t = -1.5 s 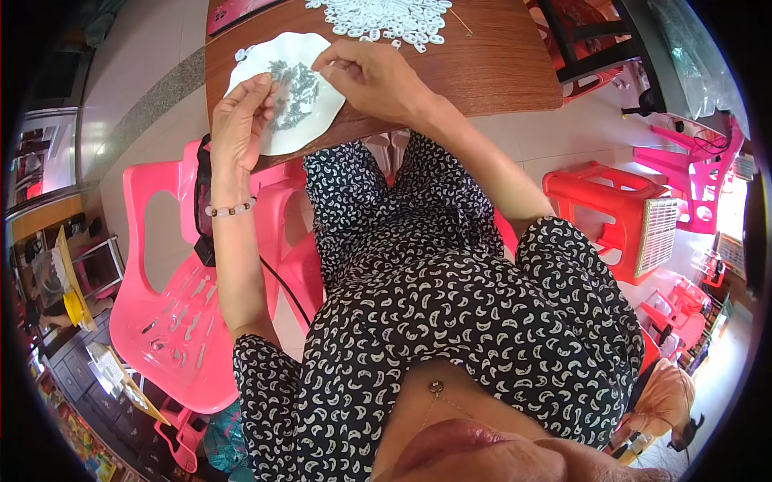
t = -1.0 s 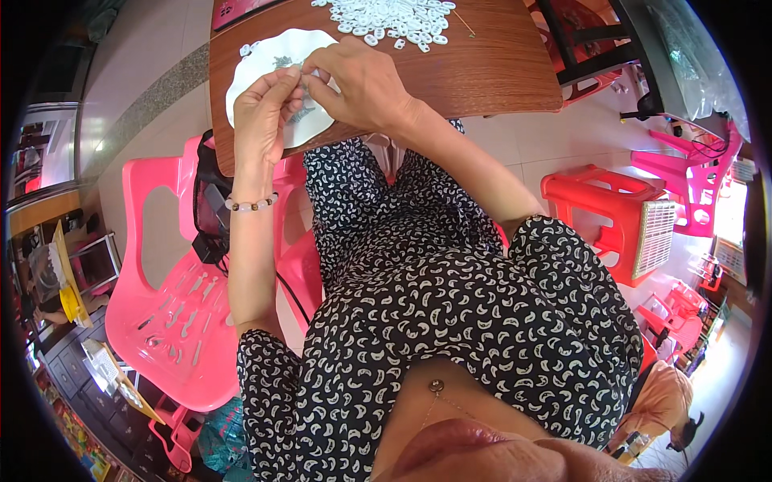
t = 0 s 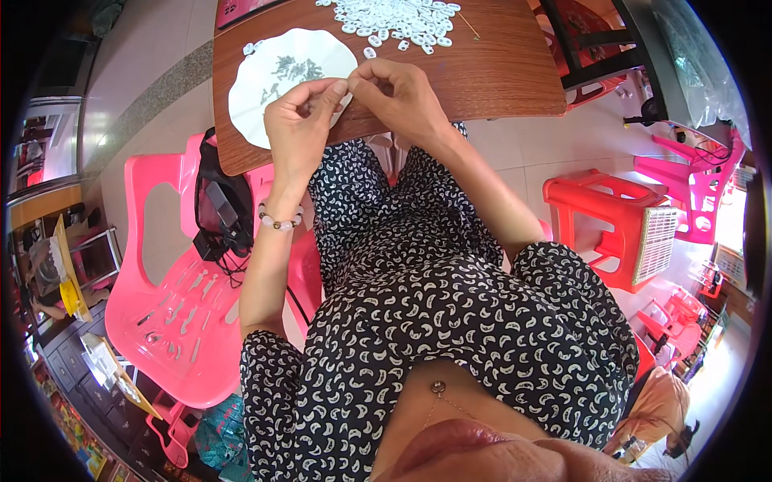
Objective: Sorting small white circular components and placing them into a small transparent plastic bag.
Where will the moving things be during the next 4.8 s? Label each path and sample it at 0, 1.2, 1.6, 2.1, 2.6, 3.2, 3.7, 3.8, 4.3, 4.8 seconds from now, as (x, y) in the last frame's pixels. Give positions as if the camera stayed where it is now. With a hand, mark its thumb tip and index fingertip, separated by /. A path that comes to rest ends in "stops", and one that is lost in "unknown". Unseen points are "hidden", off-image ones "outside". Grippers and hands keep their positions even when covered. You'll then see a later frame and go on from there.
white oval plastic piece: hidden (397, 100) (397, 102) (391, 116) (387, 118) (385, 118) (394, 105) (391, 108) (404, 108) (421, 103)
small gray pin: hidden (381, 100) (383, 103) (383, 113) (381, 118) (383, 108) (386, 100) (383, 103) (398, 102) (415, 97)
left hand: (342, 86)/(342, 84) (374, 99)/(377, 101) (377, 102)/(379, 104) (377, 110)/(379, 114) (377, 115)/(378, 118) (377, 114)/(379, 118) (326, 90)/(340, 102) (322, 94)/(335, 105) (351, 82)/(359, 88) (365, 65)/(361, 57)
right hand: (354, 86)/(354, 89) (405, 99)/(391, 102) (407, 101)/(397, 106) (400, 116)/(400, 122) (395, 119)/(396, 124) (393, 120)/(393, 124) (399, 103)/(395, 106) (397, 107)/(393, 109) (410, 106)/(407, 110) (429, 102)/(425, 109)

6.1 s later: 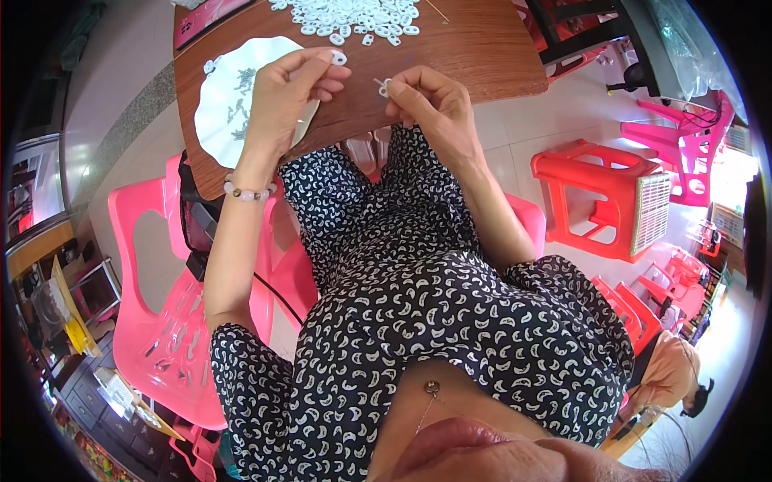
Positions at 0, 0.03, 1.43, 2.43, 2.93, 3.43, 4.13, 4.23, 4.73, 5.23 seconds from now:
white oval plastic piece: (385, 88) (384, 88) (361, 104) (363, 108) (368, 108) (365, 114) (368, 113) (369, 113) (381, 120) (387, 122)
white oval plastic piece: (338, 57) (337, 60) (344, 96) (356, 104) (359, 106) (359, 108) (362, 110) (363, 111) (376, 118) (384, 119)
small gray pin: (378, 81) (377, 81) (354, 100) hidden hidden hidden hidden hidden hidden hidden
left hand: (326, 56)/(338, 58) (324, 59)/(337, 61) (326, 99)/(335, 91) (339, 103)/(351, 97) (335, 107)/(354, 103) (343, 109)/(358, 110) (351, 110)/(363, 119) (350, 110)/(364, 118) (357, 120)/(375, 127) (363, 119)/(380, 121)
right hand: (393, 87)/(390, 94) (391, 86)/(388, 94) (369, 102)/(373, 110) (372, 98)/(365, 80) (375, 106)/(350, 90) (372, 111)/(353, 98) (375, 113)/(358, 99) (376, 114)/(356, 97) (386, 127)/(352, 113) (388, 127)/(358, 106)

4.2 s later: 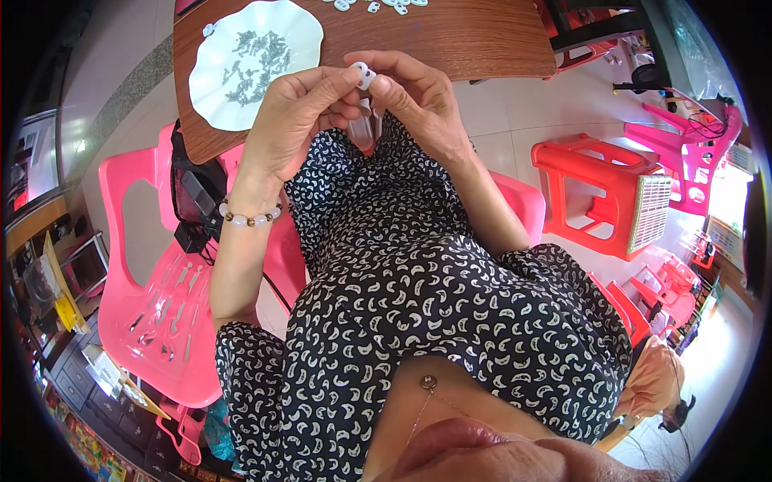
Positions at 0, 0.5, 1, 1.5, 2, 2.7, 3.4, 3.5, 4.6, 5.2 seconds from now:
white oval plastic piece: (368, 80) (380, 86) (387, 87) (397, 94) (398, 81) (378, 74) hidden hidden hidden hidden
white oval plastic piece: (361, 74) (374, 81) (382, 81) (393, 86) (394, 77) (377, 68) hidden hidden hidden hidden
left hand: (348, 74)/(362, 84) (354, 84)/(373, 94) (360, 83)/(379, 87) (371, 91)/(388, 98) (369, 87)/(390, 93) (356, 76)/(374, 76) (308, 61)/(333, 69) (305, 62)/(330, 70) (266, 71)/(260, 60) (267, 68)/(261, 71)
right hand: (375, 80)/(355, 62) (385, 92)/(349, 78) (387, 92)/(356, 70) (395, 106)/(351, 83) (405, 89)/(359, 77) (401, 72)/(346, 53) unknown

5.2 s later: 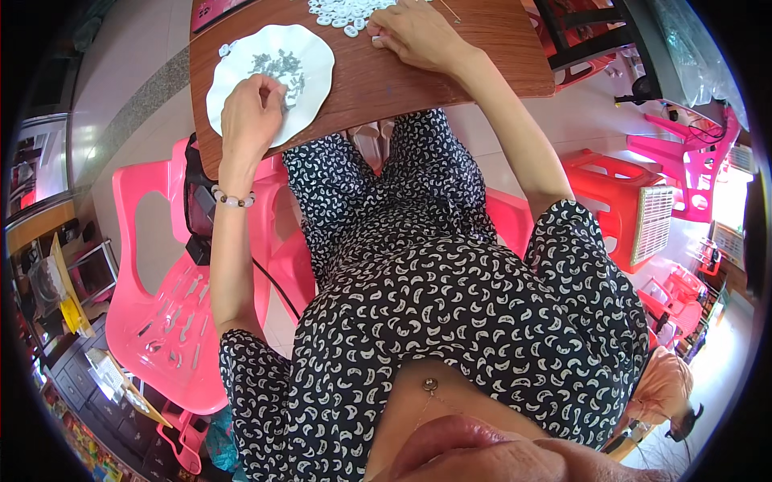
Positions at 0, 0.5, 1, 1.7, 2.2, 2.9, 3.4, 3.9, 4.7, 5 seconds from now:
white oval plastic piece: hidden hidden hidden (341, 80) (351, 92) (358, 93) (358, 93) (357, 94) (365, 87) (360, 94)
small gray pin: hidden hidden (292, 72) (332, 83) (343, 91) (351, 95) (352, 94) (354, 92) (356, 87) (353, 95)
left hand: (281, 89)/(275, 92) (273, 69)/(283, 81) (284, 71)/(297, 83) (321, 84)/(331, 87) (332, 87)/(342, 90) (344, 96)/(348, 98) (346, 96)/(350, 98) (346, 95)/(349, 98) (340, 89)/(352, 96) (348, 95)/(351, 96)
right hand: (380, 38)/(385, 30) (312, 66)/(306, 56) (307, 78)/(306, 72) (346, 84)/(337, 71) (358, 91)/(359, 87) (365, 90)/(367, 90) (365, 91)/(368, 91) (365, 91)/(369, 91) (374, 87)/(373, 86) (369, 94)/(369, 93)

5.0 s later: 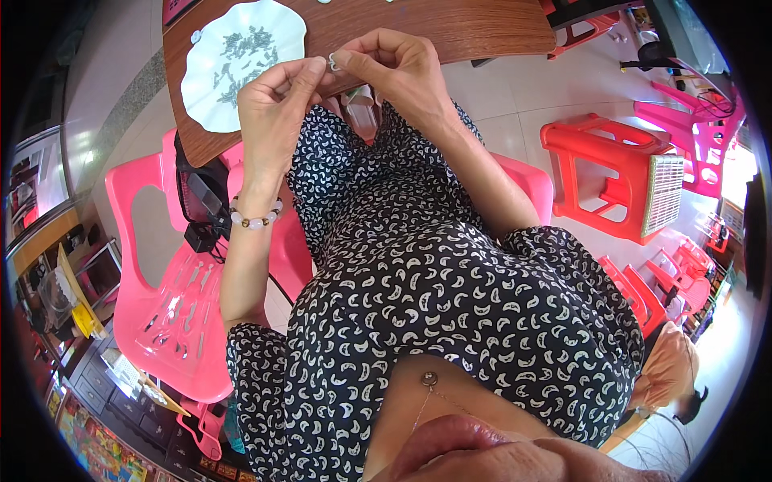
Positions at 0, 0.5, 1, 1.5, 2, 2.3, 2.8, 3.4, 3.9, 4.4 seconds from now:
white oval plastic piece: (334, 61) (332, 60) (333, 63) (333, 63) (387, 45) (393, 47) (381, 39) (346, 47) (347, 50) (339, 55)
white oval plastic piece: hidden hidden hidden hidden outside outside outside (313, 44) (323, 49) (333, 53)
small gray pin: (327, 63) (325, 60) (327, 63) (352, 52) (378, 43) (382, 46) (371, 36) (336, 47) (337, 50) hidden
left hand: (319, 64)/(326, 64) (316, 60)/(326, 63) (317, 64)/(324, 66) (320, 63)/(326, 64) (320, 3)/outside outside outside (301, 46)/(313, 37) (310, 53)/(322, 43) (323, 57)/(330, 46)
right hand: (344, 60)/(345, 59) (343, 56)/(343, 58) (345, 58)/(347, 59) (343, 57)/(344, 61) (396, 42)/(393, 47) (402, 45)/(398, 49) (390, 37)/(387, 43) (351, 42)/(355, 55) (353, 47)/(359, 56) (347, 56)/(356, 64)

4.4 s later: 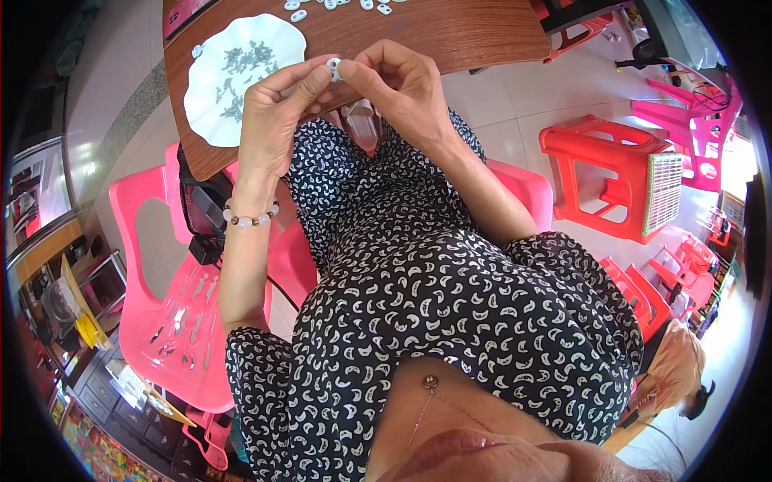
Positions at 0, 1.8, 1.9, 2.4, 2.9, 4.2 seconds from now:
white oval plastic piece: (339, 70) (367, 90) (368, 89) (367, 94) (352, 77) hidden
white oval plastic piece: (333, 69) (358, 84) (362, 84) (362, 90) (351, 70) hidden
left hand: (323, 73)/(330, 61) (337, 88)/(361, 92) (338, 89)/(360, 85) (341, 94)/(361, 84) (330, 74)/(353, 79) (293, 84)/(316, 90)
right hand: (347, 72)/(356, 79) (371, 90)/(331, 78) (368, 93)/(331, 78) (366, 103)/(334, 88) (366, 70)/(325, 65) outside

